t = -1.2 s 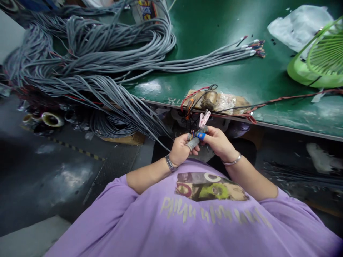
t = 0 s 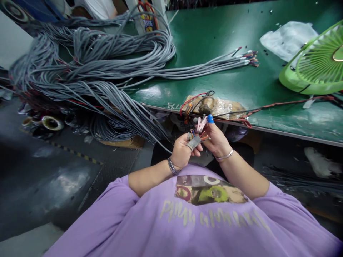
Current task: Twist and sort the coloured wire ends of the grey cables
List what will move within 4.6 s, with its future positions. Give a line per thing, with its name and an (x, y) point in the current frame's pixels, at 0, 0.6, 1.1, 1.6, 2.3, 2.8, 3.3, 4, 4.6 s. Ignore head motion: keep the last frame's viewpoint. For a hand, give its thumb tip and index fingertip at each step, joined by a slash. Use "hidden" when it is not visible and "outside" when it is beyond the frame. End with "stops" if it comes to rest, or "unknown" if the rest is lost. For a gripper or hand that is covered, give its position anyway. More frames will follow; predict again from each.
grey cable bunch with coloured wire ends: (193, 136) (191, 136) (192, 135) (191, 137) (190, 138) (191, 142) (185, 138) (185, 138) (188, 141)
left hand: (201, 137)/(197, 142) (199, 137)/(195, 140) (198, 141)/(193, 142) (196, 143)/(193, 144) (200, 141)/(194, 143) (200, 146)/(196, 148) (192, 139)/(189, 144) (192, 139)/(190, 143) (197, 143)/(192, 146)
right hand: (211, 111)/(200, 123) (207, 115)/(199, 124) (208, 111)/(199, 121) (212, 118)/(198, 127) (203, 134)/(199, 134) (193, 139)/(196, 141) (190, 137)/(192, 137) (191, 138)/(194, 138) (193, 140)/(193, 138)

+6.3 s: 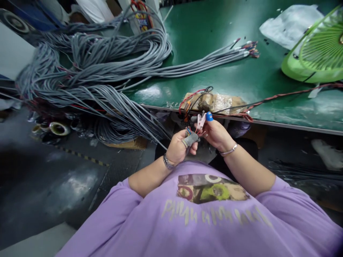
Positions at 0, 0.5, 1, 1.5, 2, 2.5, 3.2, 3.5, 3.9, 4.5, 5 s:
grey cable bunch with coloured wire ends: (191, 133) (192, 133) (192, 135) (191, 133) (192, 134) (189, 135) (190, 133) (189, 136) (191, 140) (188, 136) (184, 135)
left hand: (198, 135)/(194, 138) (200, 135)/(196, 139) (200, 137)/(196, 141) (198, 133)/(194, 137) (199, 134)/(196, 138) (197, 138)/(193, 140) (199, 136)/(194, 138) (197, 139)/(193, 141) (199, 144)/(195, 144) (199, 139)/(193, 142) (192, 136)/(190, 141)
right hand: (209, 111)/(196, 122) (209, 108)/(199, 121) (213, 106)/(197, 120) (207, 114)/(203, 123) (208, 109)/(198, 119) (205, 112)/(198, 119) (208, 108)/(197, 119) (209, 117)/(197, 130) (196, 137)/(198, 138) (196, 138)/(197, 136) (196, 135)/(200, 136)

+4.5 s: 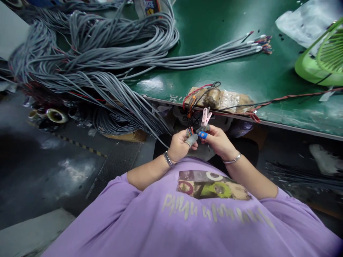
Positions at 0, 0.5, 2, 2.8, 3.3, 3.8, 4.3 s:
left hand: (202, 136)/(195, 138) (195, 132)/(192, 137) (196, 132)/(193, 136) (203, 129)/(198, 134) (202, 133)/(197, 137) (201, 136)/(193, 135) (200, 132)/(195, 133)
right hand: (199, 135)/(200, 133) (199, 131)/(203, 133) (201, 130)/(203, 134) (215, 102)/(203, 114) (219, 105)/(202, 117) (214, 108)/(203, 118) (212, 105)/(204, 116)

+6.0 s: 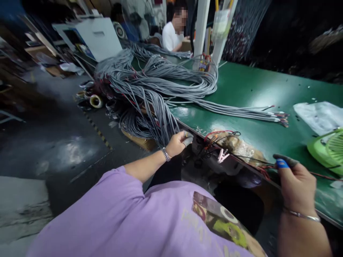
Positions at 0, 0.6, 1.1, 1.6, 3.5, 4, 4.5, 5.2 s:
grey cable bunch with coloured wire ends: (238, 112) (238, 112) (232, 116) (230, 126) (189, 158) (199, 170) (202, 167) (197, 164)
left hand: (193, 139)/(192, 137) (207, 109)/(212, 100) (212, 116)/(205, 115) (209, 124)/(205, 122) (195, 168)/(197, 177) (201, 186)/(191, 189) (210, 179)/(214, 175) (207, 170)/(208, 169)

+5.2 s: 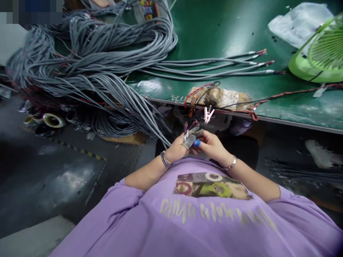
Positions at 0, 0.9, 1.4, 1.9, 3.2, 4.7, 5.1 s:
grey cable bunch with coloured wire ends: (188, 135) (188, 136) (181, 132) (184, 135) (184, 136) (184, 135) (182, 133)
left hand: (197, 136)/(199, 134) (202, 143)/(194, 142) (194, 131)/(190, 137) (198, 135)/(192, 142) (199, 136)/(195, 148) (198, 134)/(193, 144) (195, 132)/(189, 141)
right hand: (191, 142)/(193, 138) (196, 136)/(199, 134) (195, 136)/(199, 137) (194, 134)/(197, 133) (196, 131)/(198, 134) (197, 131)/(198, 133) (215, 121)/(209, 128)

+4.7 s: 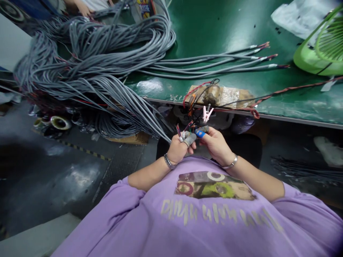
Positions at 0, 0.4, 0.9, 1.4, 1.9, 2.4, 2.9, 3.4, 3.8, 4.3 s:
grey cable bunch with coloured wire ends: (184, 135) (181, 133) (191, 126) (191, 127) (191, 129) (191, 127) (192, 129) (189, 129) (189, 128) (187, 131)
left hand: (197, 134)/(193, 144) (194, 132)/(188, 141) (208, 129)/(201, 135) (208, 130)/(200, 137) (207, 134)/(200, 140) (209, 129)/(202, 136) (209, 132)/(201, 139) (206, 130)/(199, 137) (205, 130)/(199, 137) (204, 133)/(198, 140)
right hand: (196, 131)/(198, 133) (214, 120)/(209, 128) (214, 103)/(203, 116) (213, 101)/(202, 112) (220, 101)/(202, 113) (214, 100)/(202, 112) (216, 101)/(202, 114) (212, 104)/(203, 114) (214, 100)/(201, 110) (218, 100)/(202, 114)

